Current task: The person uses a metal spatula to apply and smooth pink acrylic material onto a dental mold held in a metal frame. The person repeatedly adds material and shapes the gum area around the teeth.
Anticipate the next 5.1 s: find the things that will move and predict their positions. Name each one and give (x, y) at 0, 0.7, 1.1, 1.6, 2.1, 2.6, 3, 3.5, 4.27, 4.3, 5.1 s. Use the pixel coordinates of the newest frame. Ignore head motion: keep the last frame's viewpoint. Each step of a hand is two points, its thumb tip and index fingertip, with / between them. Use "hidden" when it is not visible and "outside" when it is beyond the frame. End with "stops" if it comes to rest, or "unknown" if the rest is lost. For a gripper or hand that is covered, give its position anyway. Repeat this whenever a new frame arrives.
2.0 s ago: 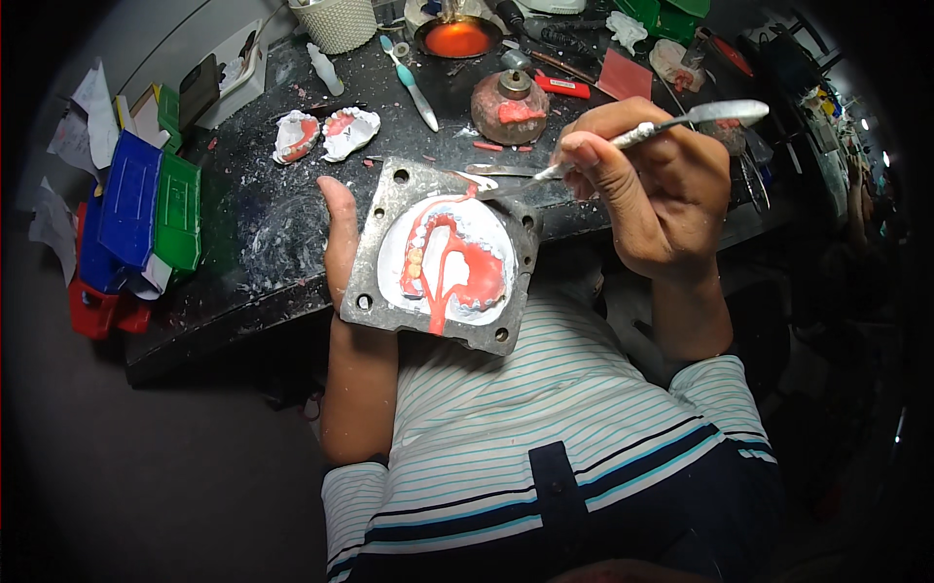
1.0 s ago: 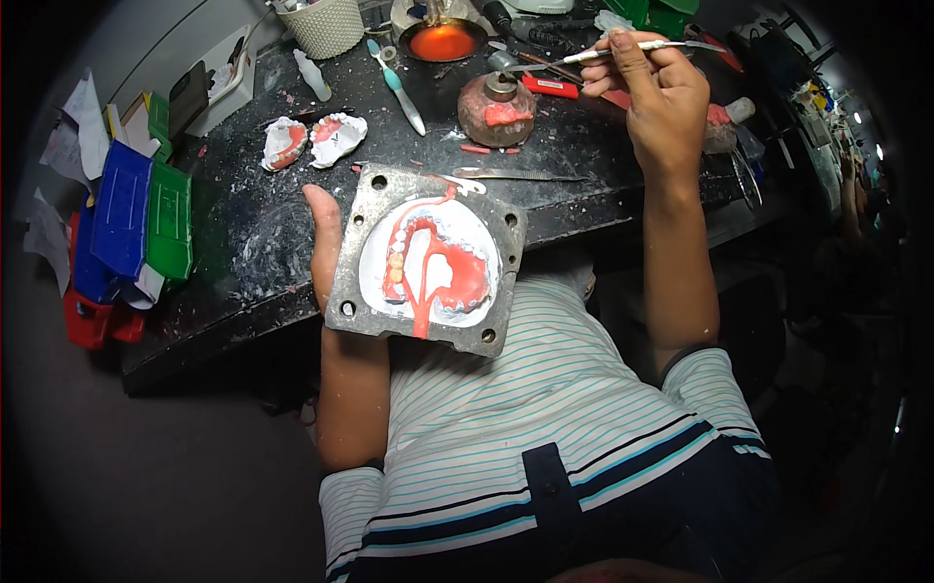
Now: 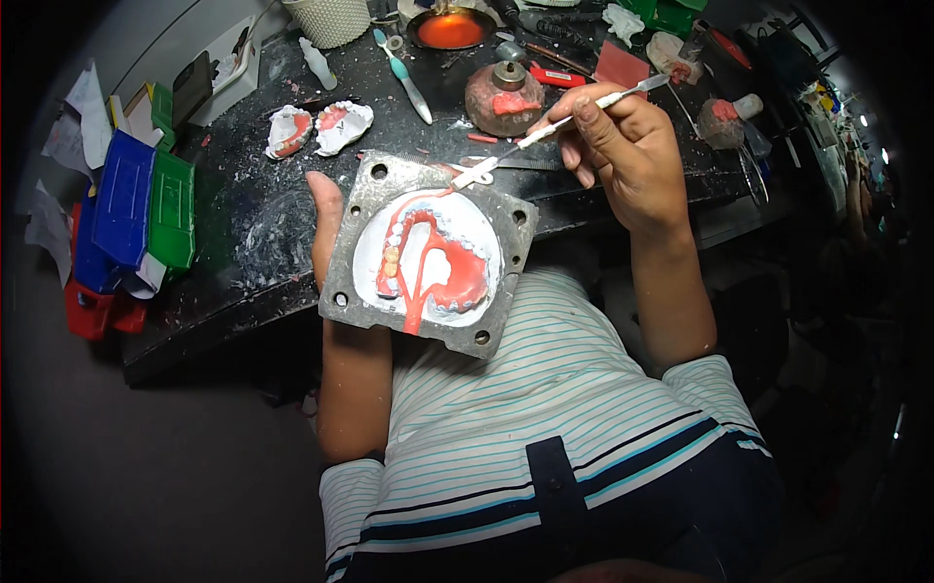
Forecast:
metal flask with denture mold: (428, 255) (427, 256) (426, 257) (413, 253) (417, 248) (422, 243) (423, 243) (418, 241) (414, 240) (415, 239) (299, 250)
white-handled wax spatula: (566, 121) (564, 113) (565, 114) (597, 114) (586, 168) stops
left hand: (304, 179)/(416, 160) (304, 180)/(400, 153) (301, 179)/(408, 157) (305, 176)/(394, 161) unknown
right hand: (587, 99)/(554, 109) (583, 89)/(550, 101) (579, 93)/(547, 105) (616, 104)/(613, 138) (575, 324)/(569, 311) (594, 296)/(595, 288) (614, 277)/(617, 278) (620, 280)/(643, 294) (610, 309)/(587, 289) (612, 310)/(590, 292) (623, 178)/(624, 166)

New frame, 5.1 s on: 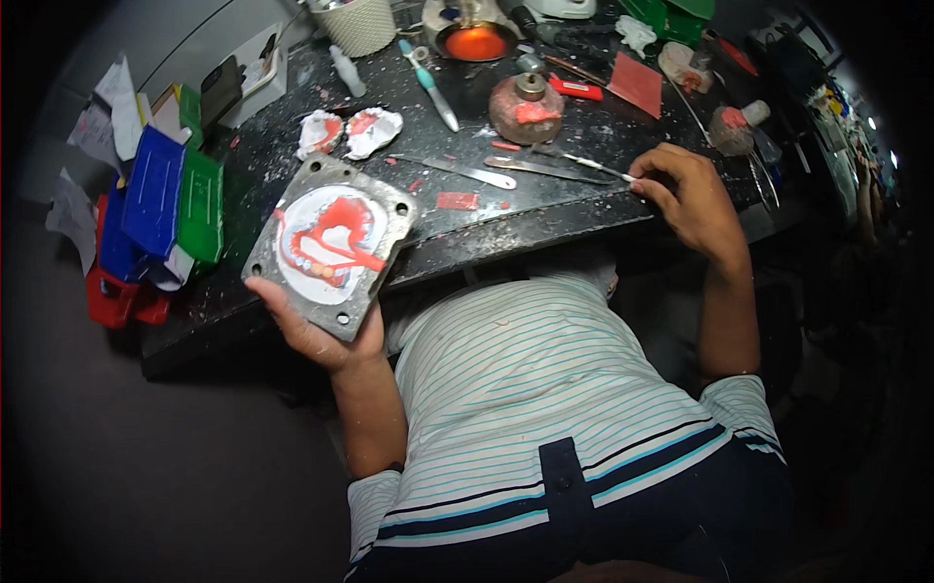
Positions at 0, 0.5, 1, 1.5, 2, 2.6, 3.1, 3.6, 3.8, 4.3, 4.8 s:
metal flask with denture mold: (331, 245) (361, 241) (396, 234) (424, 213) stops
white-handled wax spatula: (604, 169) (637, 145) stops
flat metal carving knife: (546, 171) (546, 169) (614, 141) (581, 218) (517, 279) (508, 293) (509, 290) (519, 278) (512, 284) (497, 308) (557, 221)
left hand: (241, 281)/(277, 215) (266, 270)/(290, 216) (427, 299)/(333, 260) (480, 292)/(397, 241) (455, 256)/(394, 168) (446, 245)/(399, 171) (455, 246)/(399, 168) (445, 247)/(399, 167) (445, 246)/(400, 168) (449, 250)/(398, 170) (443, 257)/(408, 176)
right hand: (642, 186)/(643, 175) (612, 184)/(609, 172) (626, 194)/(628, 189) (538, 220)/(526, 199) (477, 266)/(466, 238) (478, 272)/(463, 238) (482, 264)/(466, 231) (483, 268)/(464, 244) (480, 268)/(462, 243) (478, 273)/(459, 243) (527, 198)/(519, 181)

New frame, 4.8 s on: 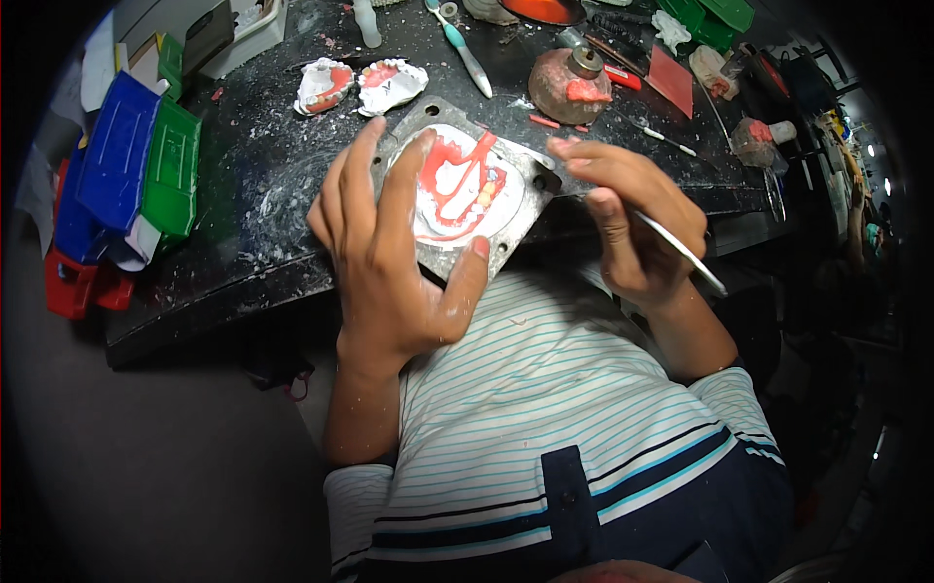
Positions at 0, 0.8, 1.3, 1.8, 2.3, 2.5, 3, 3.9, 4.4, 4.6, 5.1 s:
metal flask with denture mold: (461, 189) (461, 196) (460, 197) (454, 222) (443, 215) (449, 213) (458, 232) (526, 323) (323, 214) (288, 208) (326, 175)
flat metal carving knife: (652, 226) (691, 209) (645, 178) (660, 236) (631, 247) (629, 245) (643, 198) (642, 260) (653, 146) (660, 116) (662, 110)
left hand: (469, 242)/(439, 142) (498, 281)/(475, 194) (492, 277)/(422, 160) (519, 291)/(402, 280) (495, 276)/(389, 235) (496, 272)/(389, 232) (500, 283)/(428, 293) (357, 279)/(503, 211) (237, 200)/(344, 109) (228, 204)/(307, 130) (255, 183)/(349, 111)
right hand: (582, 186)/(576, 165) (657, 194)/(628, 163) (602, 165)/(577, 146) (667, 262)/(606, 202) (569, 246)/(554, 206) (569, 240)/(555, 204) (616, 186)/(571, 162) (611, 265)/(585, 234) (666, 140)/(675, 130) (670, 132)/(684, 113) (663, 151)/(675, 139)

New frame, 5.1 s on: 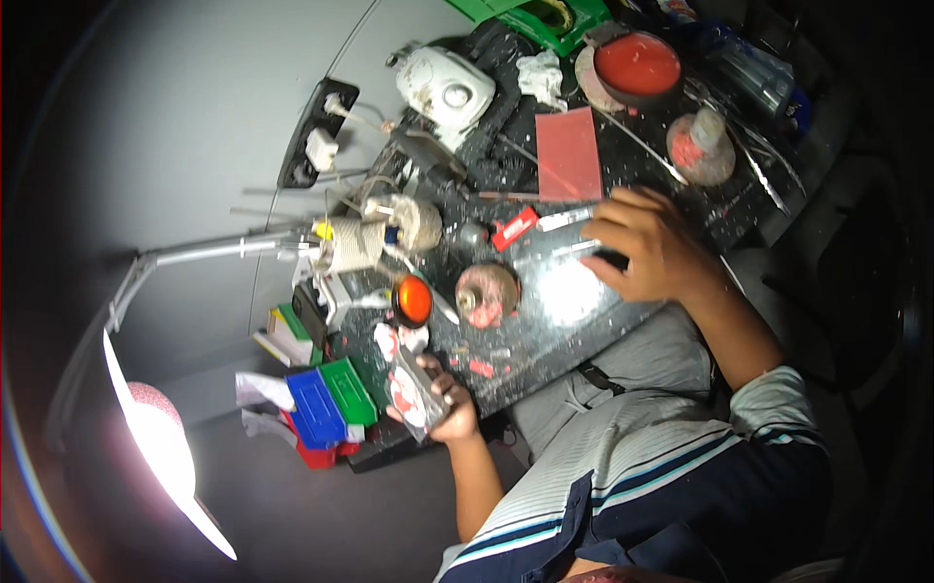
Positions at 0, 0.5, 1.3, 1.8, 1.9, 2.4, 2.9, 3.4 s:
metal flask with denture mold: (414, 394) (424, 381) (464, 373) (410, 471) (391, 490) (367, 501) (363, 499) (366, 509)
flat metal carving knife: (572, 217) (569, 201) (606, 198) hidden hidden hidden hidden hidden
left hand: (388, 414)/(407, 355) (388, 406)/(403, 341) (424, 378)/(449, 326) (373, 477)/(395, 431) (357, 497)/(377, 448) (341, 505)/(348, 463) (338, 505)/(342, 465) (344, 525)/(345, 481)
right hand: (593, 259)/(597, 238) (596, 212)/(600, 210) (622, 207)/(612, 193) (538, 206)/(521, 185) (540, 211)/(527, 186) (568, 244)/(563, 215) (557, 250)/(560, 222) (635, 242)/(631, 191)

